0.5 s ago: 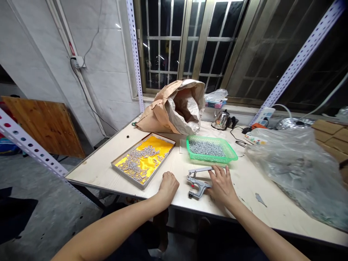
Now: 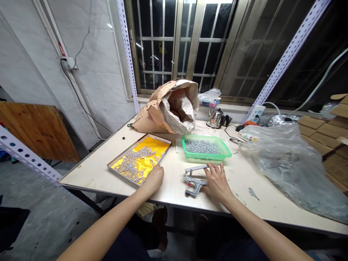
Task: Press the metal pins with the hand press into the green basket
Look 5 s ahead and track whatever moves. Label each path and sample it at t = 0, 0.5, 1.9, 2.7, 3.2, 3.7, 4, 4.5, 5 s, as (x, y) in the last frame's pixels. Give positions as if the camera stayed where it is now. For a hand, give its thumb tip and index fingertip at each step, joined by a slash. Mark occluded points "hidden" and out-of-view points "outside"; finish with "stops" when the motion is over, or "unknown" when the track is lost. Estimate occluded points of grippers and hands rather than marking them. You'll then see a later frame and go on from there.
grey metal hand press: (195, 182) (195, 181) (187, 177) (203, 180) (200, 182) (198, 182) (198, 181) (199, 182) (198, 184)
small metal pin: hidden (174, 176) (181, 183) hidden hidden hidden hidden hidden hidden
small metal pin: hidden hidden hidden hidden hidden (190, 182) (190, 182) (192, 185) (191, 190)
left hand: (157, 172)/(162, 172) (173, 176)/(174, 177) (182, 176)/(181, 184) (192, 143)/(191, 141) (145, 170)/(143, 168) (191, 181)/(183, 169) (192, 182)/(183, 169) (191, 186)/(186, 170) (192, 190)/(188, 172)
right hand: (203, 181)/(204, 168) (205, 180)/(204, 167) (195, 178)/(199, 173) (208, 182)/(214, 173) (204, 182)/(210, 173) (207, 181)/(211, 169) (206, 182)/(211, 169) (208, 184)/(212, 169) (209, 185)/(211, 169)

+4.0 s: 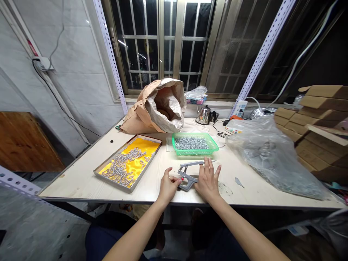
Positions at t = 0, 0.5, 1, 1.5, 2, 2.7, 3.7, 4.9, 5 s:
grey metal hand press: (189, 178) (189, 179) (188, 181) (188, 177) (184, 179) (184, 177) (195, 182) (186, 176) (185, 176)
small metal pin: (181, 180) (182, 182) (181, 188) (180, 185) (177, 186) (176, 183) (176, 155) hidden hidden
small metal pin: hidden hidden hidden hidden hidden hidden hidden (172, 176) (178, 180)
left hand: (182, 180)/(173, 168) (182, 184)/(176, 169) (182, 188)/(178, 170) (179, 184)/(172, 170) (180, 185)/(172, 169) (175, 179)/(168, 167) (178, 154)/(177, 155) (173, 175)/(171, 176) (179, 178)/(176, 179)
right hand: (196, 179)/(200, 165) (198, 179)/(201, 165) (199, 180)/(200, 165) (196, 173)/(198, 164) (191, 175)/(193, 165) (192, 174)/(195, 164) (200, 181)/(204, 172) (194, 176)/(196, 163) (192, 176)/(194, 161)

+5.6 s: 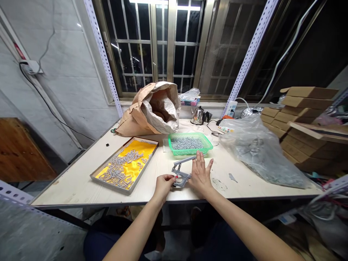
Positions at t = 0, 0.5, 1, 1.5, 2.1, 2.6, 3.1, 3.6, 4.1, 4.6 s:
grey metal hand press: (183, 174) (181, 177) (179, 179) (179, 174) (181, 175) (191, 180) (191, 181) (186, 177) (186, 178) (183, 177)
left hand: (178, 178)/(177, 179) (176, 183)/(174, 184) (175, 186)/(174, 187) (167, 176)/(166, 177) (177, 180)/(173, 185) (160, 147)/(160, 147) (142, 168)/(144, 167) (184, 182)/(180, 183) (182, 187)/(180, 187) (173, 173)/(172, 179)
right hand: (190, 176)/(193, 159) (188, 177)/(191, 161) (188, 177)/(189, 164) (186, 174)/(187, 171) (186, 174)/(190, 164) (197, 180)/(201, 170) (198, 179)/(200, 169) (195, 176)/(194, 161) (195, 178)/(195, 162) (191, 177)/(192, 174)

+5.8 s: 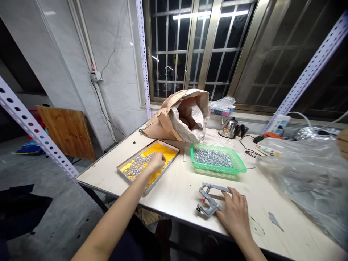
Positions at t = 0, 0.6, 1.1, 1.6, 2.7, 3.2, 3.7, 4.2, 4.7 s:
grey metal hand press: (210, 201) (210, 201) (204, 197) (205, 198) (201, 191) (206, 191) (214, 193) (208, 198) (208, 198)
small metal pin: hidden hidden (194, 197) (197, 202) (197, 193) (197, 195) (196, 173) hidden hidden
left hand: (166, 163)/(169, 164) (152, 170)/(157, 171) (194, 194)/(189, 183) (196, 202)/(193, 187) (187, 188)/(186, 186) (198, 196)/(198, 198) (198, 170)/(199, 172) (167, 161)/(167, 160) (145, 170)/(146, 170)
right hand: (218, 205)/(222, 193) (218, 202)/(221, 189) (216, 198)/(215, 182) (215, 200)/(218, 183) (209, 194)/(215, 194) (212, 195)/(219, 184) (222, 201)/(228, 189) (217, 202)/(223, 191) (214, 201)/(223, 192)

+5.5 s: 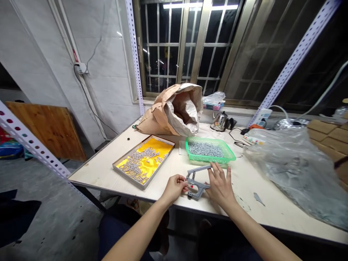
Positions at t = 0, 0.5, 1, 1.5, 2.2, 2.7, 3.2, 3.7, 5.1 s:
small metal pin: (188, 185) (191, 191) (191, 193) (189, 190) (186, 185) hidden hidden hidden hidden
small metal pin: hidden hidden hidden hidden hidden hidden hidden (151, 164) (193, 189)
left hand: (187, 182)/(186, 181) (191, 192)/(192, 192) (193, 196)/(191, 194) (193, 188)/(191, 187) (193, 183)/(189, 188) (197, 141)/(193, 139) (142, 166)/(143, 166) (153, 166)/(154, 167) (195, 188)/(188, 170)
right hand: (207, 182)/(207, 169) (206, 185)/(210, 168) (206, 187)/(210, 171) (206, 181)/(207, 172) (202, 177)/(203, 172) (212, 183)/(216, 175) (210, 185)/(213, 176) (211, 184)/(213, 174) (210, 180)/(211, 173)

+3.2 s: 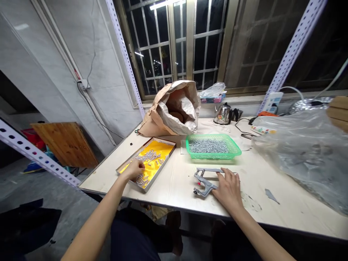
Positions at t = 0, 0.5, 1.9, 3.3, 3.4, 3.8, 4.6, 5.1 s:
small metal pin: hidden (150, 167) (195, 190) (192, 149) hidden hidden hidden hidden
left hand: (143, 170)/(144, 170) (152, 170)/(154, 170) (196, 189)/(188, 170) (193, 150)/(193, 151) (193, 142)/(192, 141) (148, 174)/(149, 174) (198, 188)/(187, 169) (201, 194)/(188, 169)
right hand: (214, 184)/(216, 174) (214, 183)/(216, 172) (211, 179)/(212, 172) (217, 183)/(222, 171) (218, 183)/(222, 171) (216, 184)/(219, 172) (213, 185)/(215, 165) (214, 185)/(216, 166)

